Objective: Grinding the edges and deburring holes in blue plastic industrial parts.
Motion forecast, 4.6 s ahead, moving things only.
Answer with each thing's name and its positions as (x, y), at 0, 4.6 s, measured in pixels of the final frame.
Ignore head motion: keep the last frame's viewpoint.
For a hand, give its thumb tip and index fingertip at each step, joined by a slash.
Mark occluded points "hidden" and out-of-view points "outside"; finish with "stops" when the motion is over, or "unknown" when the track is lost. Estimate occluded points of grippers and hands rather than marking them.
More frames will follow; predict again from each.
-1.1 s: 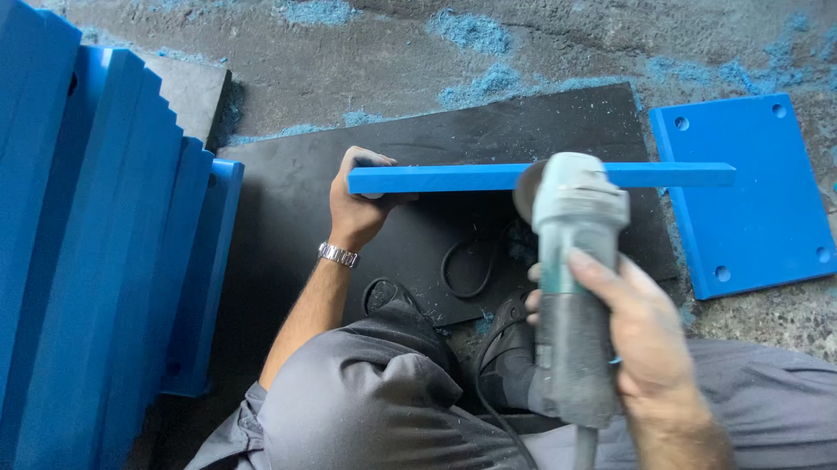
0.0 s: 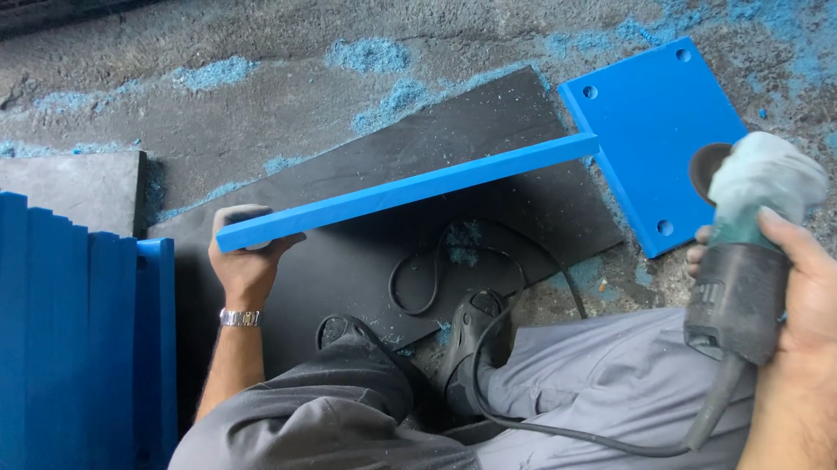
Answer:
angle grinder: (748, 242) (639, 295)
blue plastic plate with corner holes: (412, 191) (410, 159)
left hand: (302, 235)/(264, 212) (366, 113)/(346, 104)
right hand: (761, 218)/(715, 216) (621, 292)/(637, 281)

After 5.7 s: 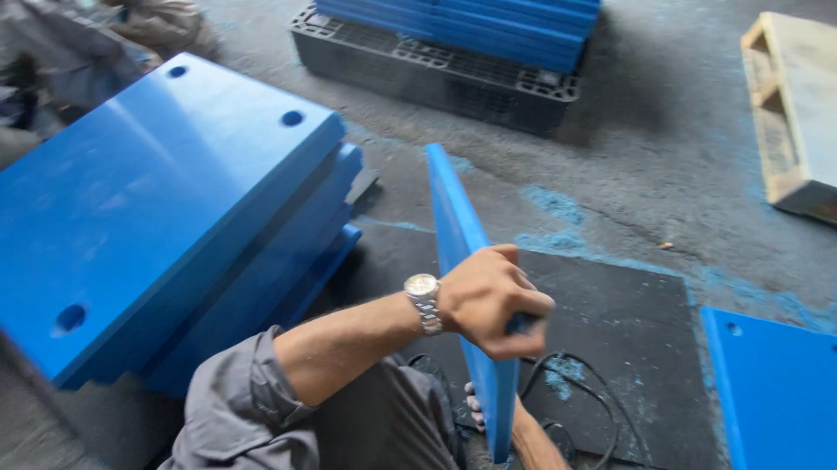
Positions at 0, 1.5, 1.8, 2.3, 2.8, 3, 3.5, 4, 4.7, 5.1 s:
blue plastic plate with corner holes: (473, 294) (55, 247) (65, 214) (97, 196) hidden hidden hidden hidden hidden hidden
blue plastic plate with corner holes: (782, 398) (782, 398) (782, 398) (782, 398) (782, 398) (782, 398) (782, 398) (821, 402) outside (815, 344)
left hand: (537, 335)/(512, 325) (105, 418)/outside (79, 358)/outside (414, 263)/(398, 247) (498, 425)/(502, 398) (531, 409)/(534, 384) (442, 405)/(450, 383) (457, 400)/(458, 381) (508, 400)/(500, 376) (527, 396)/(520, 374)
right hand: (485, 380)/(470, 392) (259, 341)/(257, 328) (268, 348)/(266, 336) (428, 303)/(430, 298) (771, 386)/(796, 389) (781, 463)/(803, 468) outside outside outside outside

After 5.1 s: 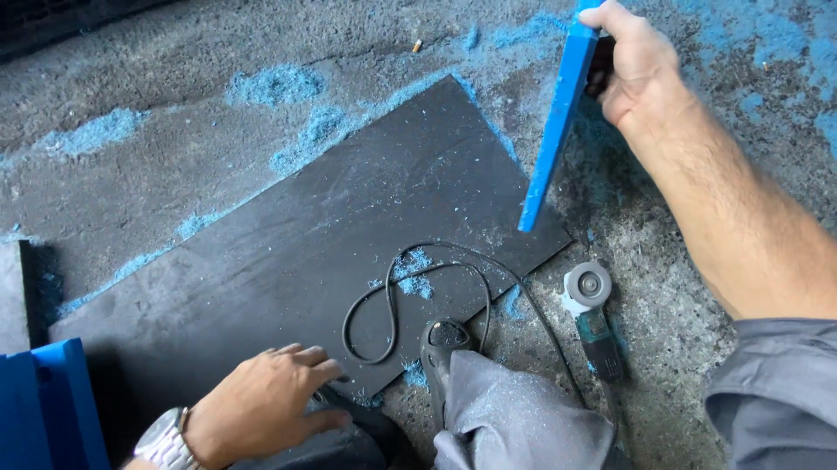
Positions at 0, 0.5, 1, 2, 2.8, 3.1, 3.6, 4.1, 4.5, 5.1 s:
blue plastic plate with corner holes: (562, 104) (527, 115) (561, 101) (400, 165) (298, 273) (287, 298) (357, 219) (373, 193) (385, 223) (312, 236)
left hand: (348, 424)/(340, 375) (376, 345)/(369, 300) (486, 189)/(455, 159) (421, 293)/(413, 263) (93, 126)/(108, 133) (69, 229)/(93, 230) (122, 296)/(161, 291) (337, 237)/(288, 195) (382, 243)/(342, 220) (325, 238)/(273, 216)
right hand: (587, 16)/(584, 25) (485, 135)/(489, 141) (499, 142)/(484, 142) (443, 301)/(440, 237) (457, 385)/(437, 335) (473, 338)/(462, 313) (584, 114)/(523, 156) (561, 64)/(517, 108) (556, 110)/(520, 142) (482, 198)/(476, 183)

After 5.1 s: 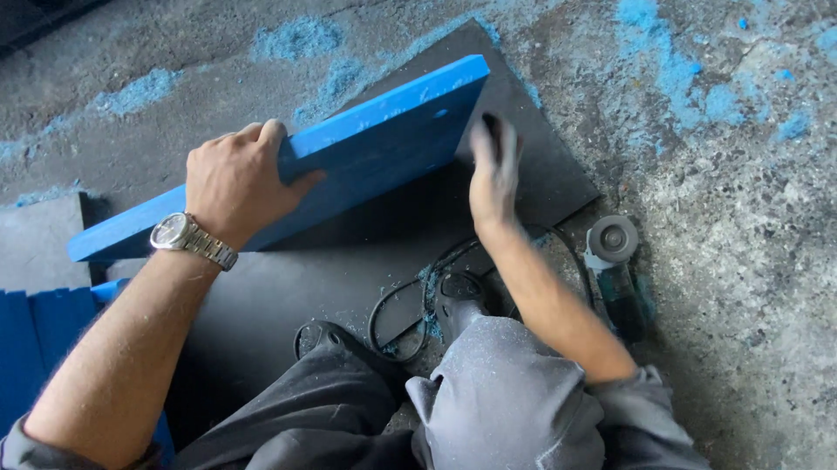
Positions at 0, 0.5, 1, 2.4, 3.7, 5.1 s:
angle grinder: (615, 274) (620, 268) (613, 261) (578, 193) (536, 210) (387, 220)
blue plastic plate with corner holes: (307, 176) (347, 156) (319, 179) (309, 196) (293, 207) (300, 187)
left hand: (319, 179)/(269, 155) (344, 169)/(294, 142) (361, 189)/(306, 166) (362, 197)/(321, 176) (365, 197)/(324, 172) (246, 232)/(182, 217)
right hand: (480, 140)/(477, 126) (599, 293)/(647, 284) (590, 285)/(630, 280) (564, 216)/(565, 190) (528, 237)/(529, 205) (395, 248)/(404, 205)

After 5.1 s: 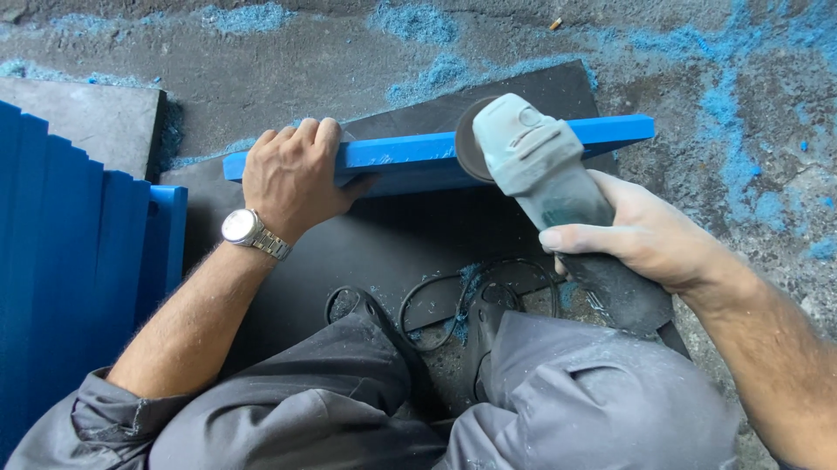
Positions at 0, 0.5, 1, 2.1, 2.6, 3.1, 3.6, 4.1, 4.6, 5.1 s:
angle grinder: (565, 209) (828, 216) hidden (556, 274) (544, 274) (542, 271) (571, 273) (517, 275) (424, 288) (414, 293)
blue plastic plate with corner holes: (438, 157) (467, 148) (449, 168) (520, 189) (520, 183) (517, 181) (519, 175) (520, 177) (523, 176) (529, 179)
left hand: (371, 181)/(326, 147) (345, 169)/(290, 137) (333, 190)/(269, 163) (399, 223)/(360, 199) (399, 215)/(356, 192) (399, 213)/(355, 192) (401, 212)/(358, 188) (395, 214)/(358, 187) stops
right hand: (553, 236)/(548, 203) (816, 224)/(785, 225) unknown

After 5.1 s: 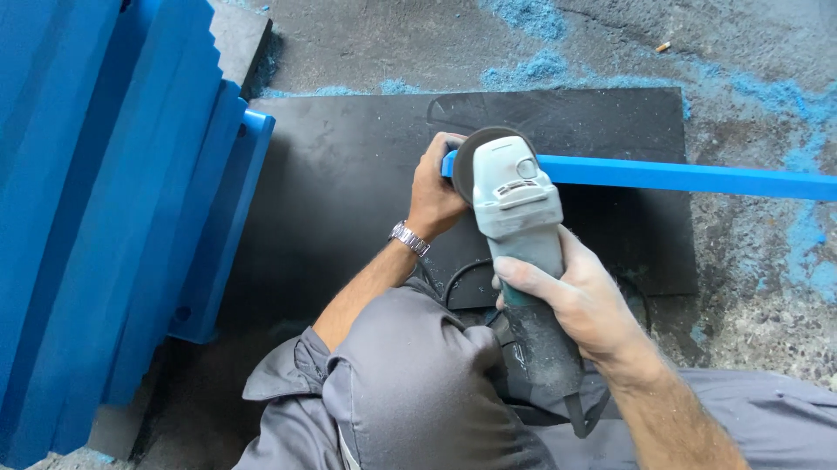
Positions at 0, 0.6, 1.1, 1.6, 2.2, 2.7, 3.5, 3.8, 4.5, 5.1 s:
angle grinder: (523, 255) (529, 270) (793, 289) outside outside outside outside outside outside outside
blue plastic plate with corner holes: (647, 176) (643, 181) (595, 185) (626, 154) (569, 131) (647, 90) (647, 60) (642, 71) (607, 156) (602, 160)
left hand: (494, 181)/(469, 148) (488, 179)/(469, 154) (494, 198)/(468, 164) (500, 153)/(481, 112) (746, 122)/(765, 91) (830, 39)/(816, 3) (528, 57)/outside (512, 70)/(511, 14) (507, 163)/(499, 130) (505, 171)/(495, 141)
right hand: (509, 264)/(511, 239) (525, 269)/(515, 254) (820, 273)/(759, 264) outside outside/(824, 330) outside/(822, 326) outside/(827, 302) outside/(817, 307) outside outside

